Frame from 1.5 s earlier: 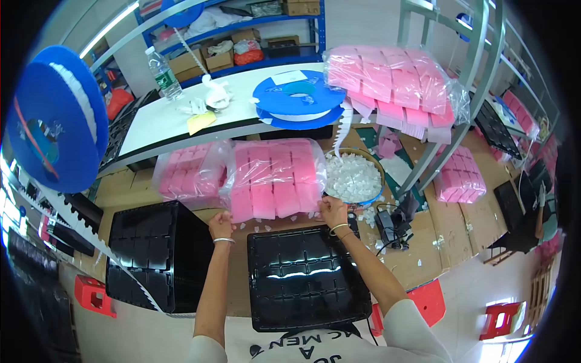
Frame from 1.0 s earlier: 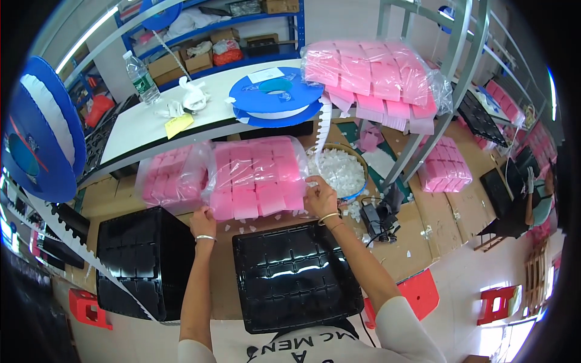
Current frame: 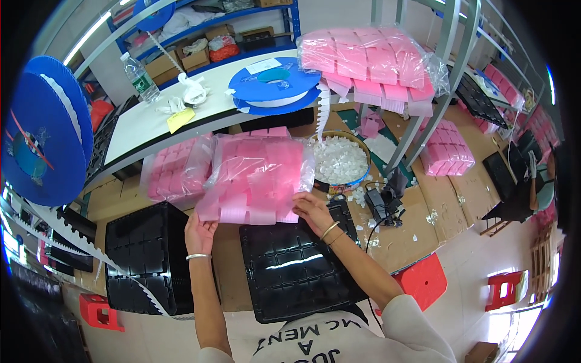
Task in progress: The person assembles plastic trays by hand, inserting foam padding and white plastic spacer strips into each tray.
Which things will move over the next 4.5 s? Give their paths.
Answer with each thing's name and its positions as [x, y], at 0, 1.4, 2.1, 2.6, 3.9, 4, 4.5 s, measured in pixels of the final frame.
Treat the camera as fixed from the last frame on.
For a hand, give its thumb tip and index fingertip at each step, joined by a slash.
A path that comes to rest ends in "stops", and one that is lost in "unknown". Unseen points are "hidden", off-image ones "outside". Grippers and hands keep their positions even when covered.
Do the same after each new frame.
slotted pink foam sheet: [251, 198] [285, 220] [300, 259] [302, 265] stops
left hand: [194, 211]/[200, 207] [236, 252]/[237, 254] [257, 299]/[258, 303] [258, 309]/[260, 312] [257, 234]/[238, 236] [252, 235]/[237, 240] [253, 244]/[240, 233]
right hand: [298, 201]/[293, 198] [335, 229]/[336, 211] [360, 289]/[358, 281] [363, 288]/[360, 286] [339, 215]/[350, 207] [337, 216]/[346, 209] [341, 231]/[356, 209]

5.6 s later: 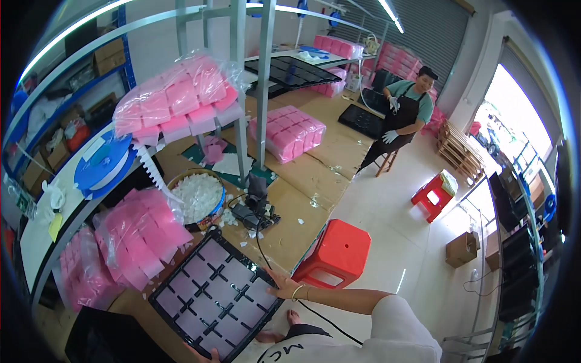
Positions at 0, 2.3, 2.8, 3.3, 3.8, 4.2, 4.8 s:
white toothed spacer strip: hidden hidden hidden hidden hidden [87, 350] outside

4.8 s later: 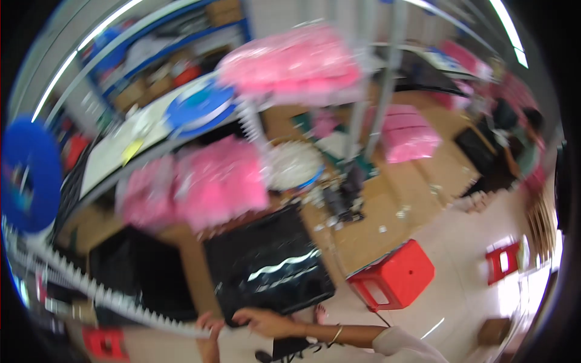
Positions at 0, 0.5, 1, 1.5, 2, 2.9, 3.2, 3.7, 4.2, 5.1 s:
white toothed spacer strip: [109, 299] [141, 298] [151, 274] [149, 275] [135, 274] [135, 321] [134, 326] [130, 274] [138, 260] [126, 292]
small white spacer piece: hidden hidden hidden hidden [226, 312] [219, 247] [218, 247] [219, 246] [216, 262] hidden
left hand: [220, 322]/[211, 313] [218, 316]/[218, 306] [247, 330]/[249, 325] [247, 327]/[247, 323] [224, 327]/[223, 327] [234, 329]/[233, 331] [237, 330]/[237, 331] [230, 327]/[225, 325] [221, 325]/[217, 322] [212, 321]/[218, 322]
right hand: [254, 323]/[238, 313] [249, 336]/[242, 328] [234, 316]/[228, 307] [251, 323]/[250, 319] [228, 305]/[228, 303] [218, 242]/[216, 237] [217, 241]/[216, 237] [217, 240]/[216, 237] [217, 258]/[215, 257] [221, 316]/[224, 313]

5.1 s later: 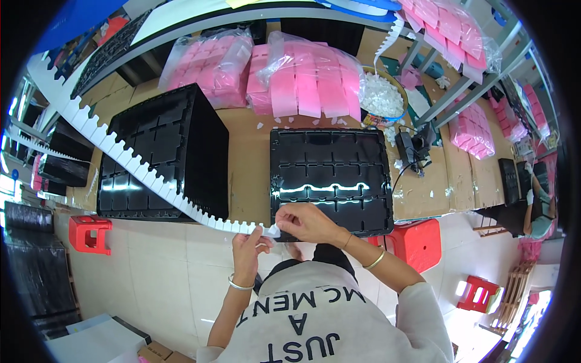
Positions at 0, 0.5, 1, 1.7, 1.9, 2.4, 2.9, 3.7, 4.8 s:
white toothed spacer strip: [145, 174] [147, 171] [149, 168] [162, 169] [173, 168] [179, 155] [156, 193] [156, 224] [165, 198]
small white spacer piece: [274, 230] [291, 226] [288, 227] hidden hidden hidden hidden hidden hidden
small white spacer piece: hidden hidden hidden hidden hidden [311, 237] [375, 225] stops
left hand: [260, 227]/[264, 230] [269, 247]/[269, 250] [277, 235]/[277, 238] [292, 243]/[294, 247] [306, 236]/[306, 236] [303, 233]/[305, 232] [279, 243]/[281, 249] [284, 241]/[284, 244] [278, 228]/[279, 229]
right hand: [281, 224]/[284, 220] [293, 221]/[295, 217] [292, 225]/[291, 221] [318, 237]/[313, 235] [331, 234]/[326, 233] [315, 232]/[315, 228] [381, 222]/[381, 220] [382, 219]/[384, 218] [379, 222]/[379, 220]

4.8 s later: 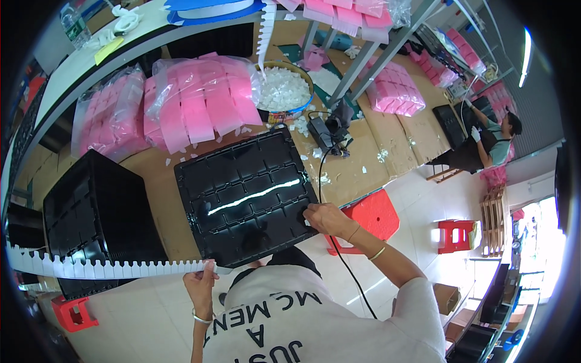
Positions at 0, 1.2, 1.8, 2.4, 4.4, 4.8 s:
white toothed spacer strip: [104, 270] [40, 299] [68, 245] [84, 251] [47, 177] [47, 177]
small white spacer piece: hidden [219, 268] [279, 155] [275, 151] hidden hidden
left hand: [211, 261]/[213, 261] [211, 265]/[215, 264] [171, 255]/[172, 258] [167, 248]/[169, 256] [163, 142]/[166, 147] [155, 143]/[153, 141]
right hand: [311, 219]/[311, 217] [218, 263]/[218, 259] [280, 149]/[280, 149] [275, 145]/[275, 143] [254, 121]/[257, 116] [249, 122]/[252, 115]

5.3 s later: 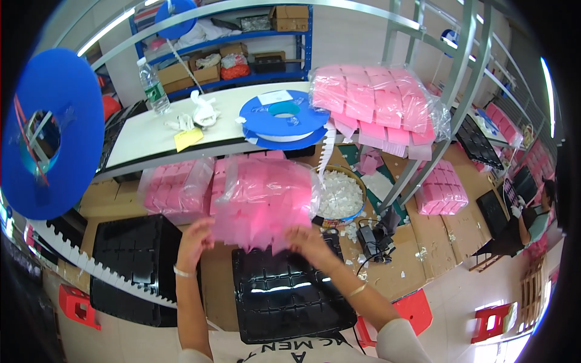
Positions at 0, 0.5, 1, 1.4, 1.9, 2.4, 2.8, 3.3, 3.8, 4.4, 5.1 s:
slotted pink foam sheet: [261, 222] [276, 267] [290, 287] stops
clear bag of pink foam sheets: [270, 189] [270, 189] [270, 189] [267, 200] [248, 183] [253, 178] stops
left hand: [210, 231]/[212, 222] [229, 294]/[230, 279] [238, 320]/[242, 310] [239, 219]/[221, 211] [206, 180]/[200, 171] [235, 267]/[230, 267] [249, 272]/[244, 268] [266, 271]/[253, 252] [286, 280]/[284, 261] [252, 256]/[230, 238] [265, 297]/[261, 273]
right hand: [289, 238]/[285, 233] [329, 290]/[328, 283] [347, 312]/[347, 304] [302, 214]/[316, 199] [278, 174]/[291, 157] [333, 249]/[337, 246] [330, 252]/[333, 251] [333, 252]/[337, 244] [310, 269]/[319, 250] [326, 244]/[342, 226] [329, 282]/[325, 262]

